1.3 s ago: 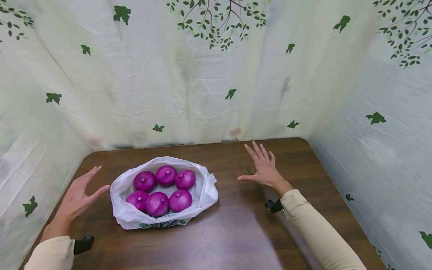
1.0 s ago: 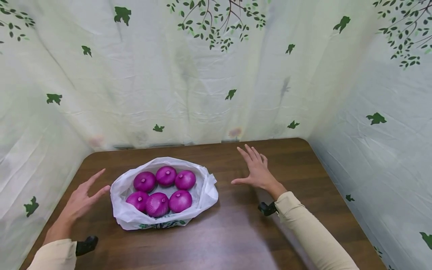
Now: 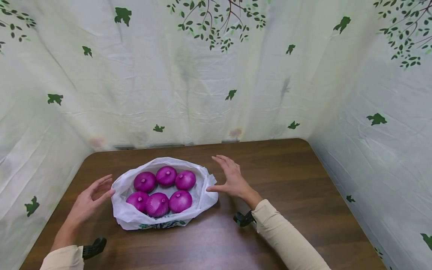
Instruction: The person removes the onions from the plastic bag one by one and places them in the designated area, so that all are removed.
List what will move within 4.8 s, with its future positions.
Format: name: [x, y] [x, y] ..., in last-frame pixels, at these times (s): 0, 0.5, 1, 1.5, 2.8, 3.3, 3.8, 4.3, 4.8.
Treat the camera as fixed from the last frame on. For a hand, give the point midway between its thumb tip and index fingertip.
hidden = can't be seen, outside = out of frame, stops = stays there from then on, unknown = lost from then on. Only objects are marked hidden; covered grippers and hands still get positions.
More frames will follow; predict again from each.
right hand: [203, 174] [190, 180] [179, 187] [172, 194] [172, 199] [172, 201] [172, 202] [172, 201] [174, 195]

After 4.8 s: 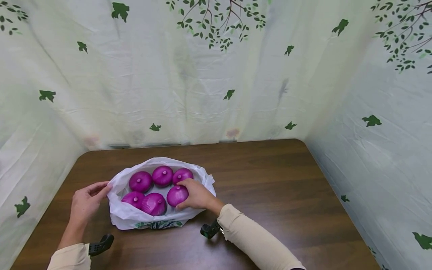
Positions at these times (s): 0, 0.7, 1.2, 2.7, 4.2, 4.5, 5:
purple onion: [178, 197] [186, 187] [193, 183] [211, 167] [225, 163] [226, 164] [228, 166]
right hand: [171, 195] [178, 187] [185, 183] [203, 167] [217, 163] [218, 163] [220, 166]

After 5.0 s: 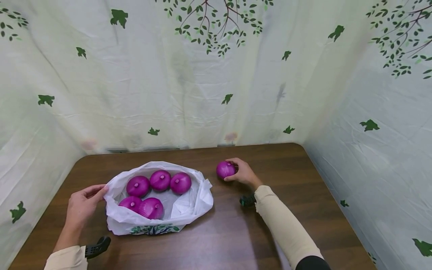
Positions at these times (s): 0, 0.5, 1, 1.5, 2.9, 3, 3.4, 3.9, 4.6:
right hand: [219, 170] [220, 170] [222, 169] [224, 170] [220, 164] [219, 164] [211, 165] [203, 166] [191, 173]

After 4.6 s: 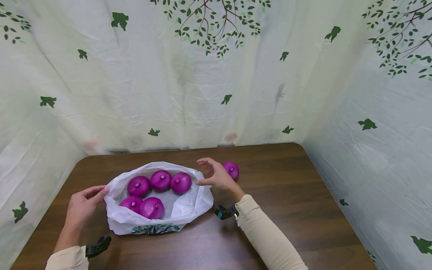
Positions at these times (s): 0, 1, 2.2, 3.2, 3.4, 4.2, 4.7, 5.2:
purple onion: [152, 208] [152, 208] [152, 208] [152, 208] [152, 208] [152, 209] [156, 208] [160, 202]
right hand: [191, 172] [174, 184] [160, 191] [146, 201] [145, 203] [145, 209] [148, 207] [152, 201]

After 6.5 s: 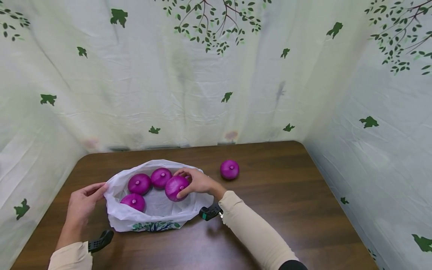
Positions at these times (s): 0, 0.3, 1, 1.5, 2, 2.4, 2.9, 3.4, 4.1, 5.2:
purple onion: [177, 188] [182, 185] [193, 179] [203, 176] [212, 173] [221, 169] [230, 166] [238, 164] [247, 164] [251, 167]
right hand: [170, 187] [174, 184] [185, 177] [195, 174] [204, 171] [214, 167] [223, 164] [232, 161] [241, 160] [245, 164]

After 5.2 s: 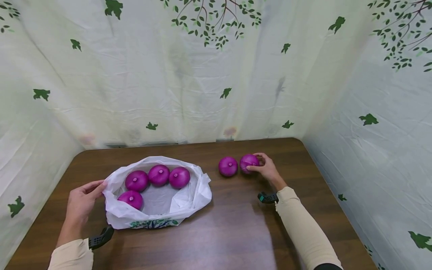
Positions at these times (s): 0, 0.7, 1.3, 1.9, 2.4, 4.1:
right hand: [244, 161] [242, 161] [241, 161] [240, 159] [234, 153] [177, 163]

